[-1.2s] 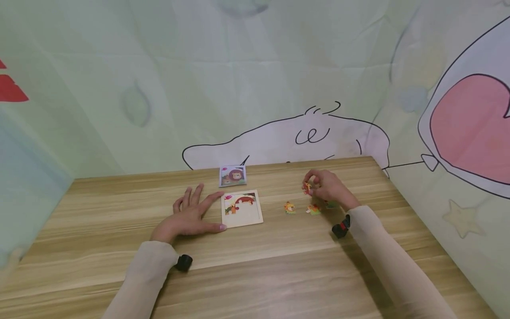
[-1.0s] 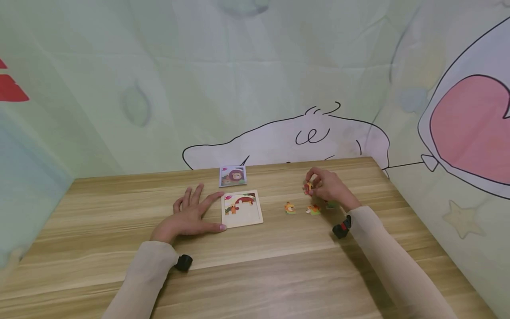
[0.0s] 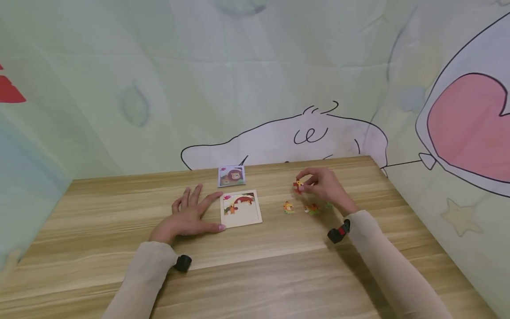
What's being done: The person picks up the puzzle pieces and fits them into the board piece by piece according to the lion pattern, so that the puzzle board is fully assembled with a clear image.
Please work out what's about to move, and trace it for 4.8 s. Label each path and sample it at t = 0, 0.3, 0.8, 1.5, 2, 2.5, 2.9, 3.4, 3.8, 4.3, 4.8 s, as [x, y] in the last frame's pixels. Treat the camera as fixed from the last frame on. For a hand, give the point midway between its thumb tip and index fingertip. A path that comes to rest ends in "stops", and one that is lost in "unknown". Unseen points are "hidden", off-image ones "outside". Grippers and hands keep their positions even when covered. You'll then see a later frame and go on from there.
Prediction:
red and yellow lion mane puzzle piece: [298, 186] [295, 187] [285, 189] [270, 192] [263, 194] [257, 195] [253, 198] [249, 202] [244, 204] [240, 205] [239, 205]
right hand: [288, 184] [285, 184] [276, 185] [261, 187] [254, 189] [250, 191] [245, 194] [238, 199] [234, 201] [231, 202] [230, 202]

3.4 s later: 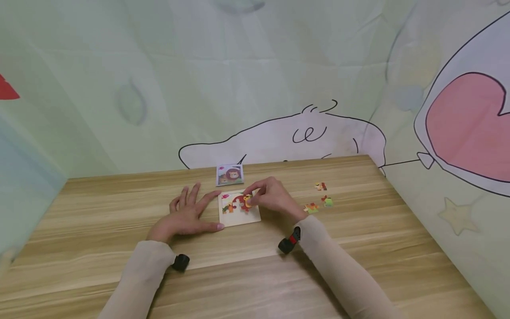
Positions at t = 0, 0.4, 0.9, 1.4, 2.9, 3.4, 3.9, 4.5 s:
red and yellow lion mane puzzle piece: [247, 201] [242, 203] [239, 204] stops
right hand: [236, 199] [233, 200] [229, 201] [228, 201] [232, 200] [237, 191] [249, 184] [268, 182]

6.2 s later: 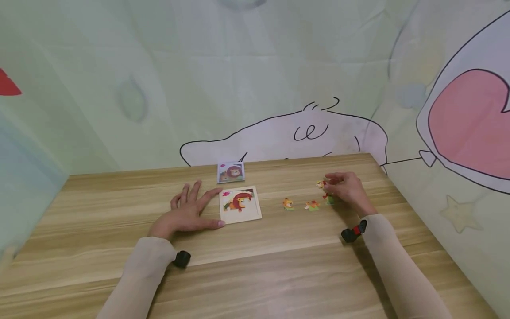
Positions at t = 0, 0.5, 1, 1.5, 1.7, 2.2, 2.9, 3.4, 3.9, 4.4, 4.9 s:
yellow lion face puzzle piece: [322, 184] [321, 183] [322, 183] [321, 184] [319, 183] [312, 179] [299, 182] [291, 184] [281, 187] [272, 188] [263, 189]
right hand: [314, 181] [313, 182] [314, 182] [316, 183] [314, 181] [306, 177] [292, 179] [284, 181] [274, 183] [265, 186] [257, 187]

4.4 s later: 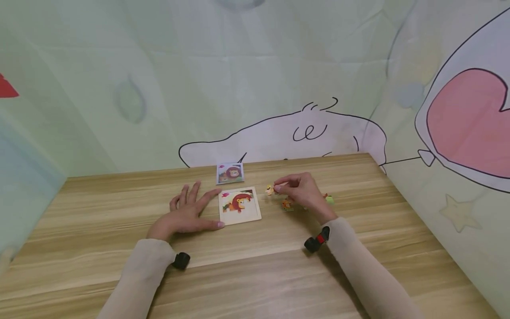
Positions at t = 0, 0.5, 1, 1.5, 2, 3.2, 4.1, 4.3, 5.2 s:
yellow lion face puzzle piece: [271, 189] [262, 190] [255, 194] [251, 199] [248, 201] stops
right hand: [265, 187] [256, 187] [250, 190] [246, 194] [242, 197] [241, 198] [241, 198] [244, 195] [270, 188]

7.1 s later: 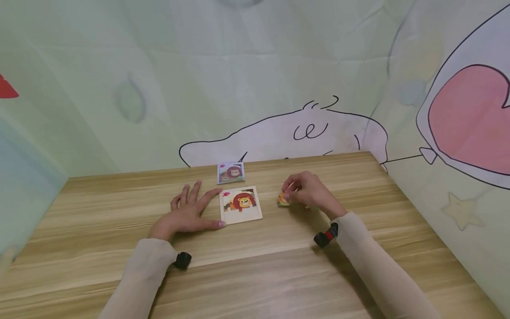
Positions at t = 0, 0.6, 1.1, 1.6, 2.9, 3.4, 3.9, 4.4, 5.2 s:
orange and green lion body puzzle piece: [283, 199] [271, 195] [258, 195] [248, 199] [230, 212] stops
right hand: [274, 194] [262, 190] [249, 190] [239, 194] [223, 206] [221, 208] [221, 209] [222, 208] [230, 200]

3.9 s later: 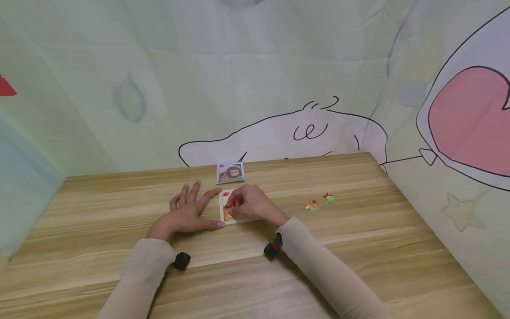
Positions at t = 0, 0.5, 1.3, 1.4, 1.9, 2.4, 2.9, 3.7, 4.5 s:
right hand: [221, 210] [221, 208] [229, 200] [233, 198] [252, 196] [264, 194] [276, 195] [295, 198] [303, 203]

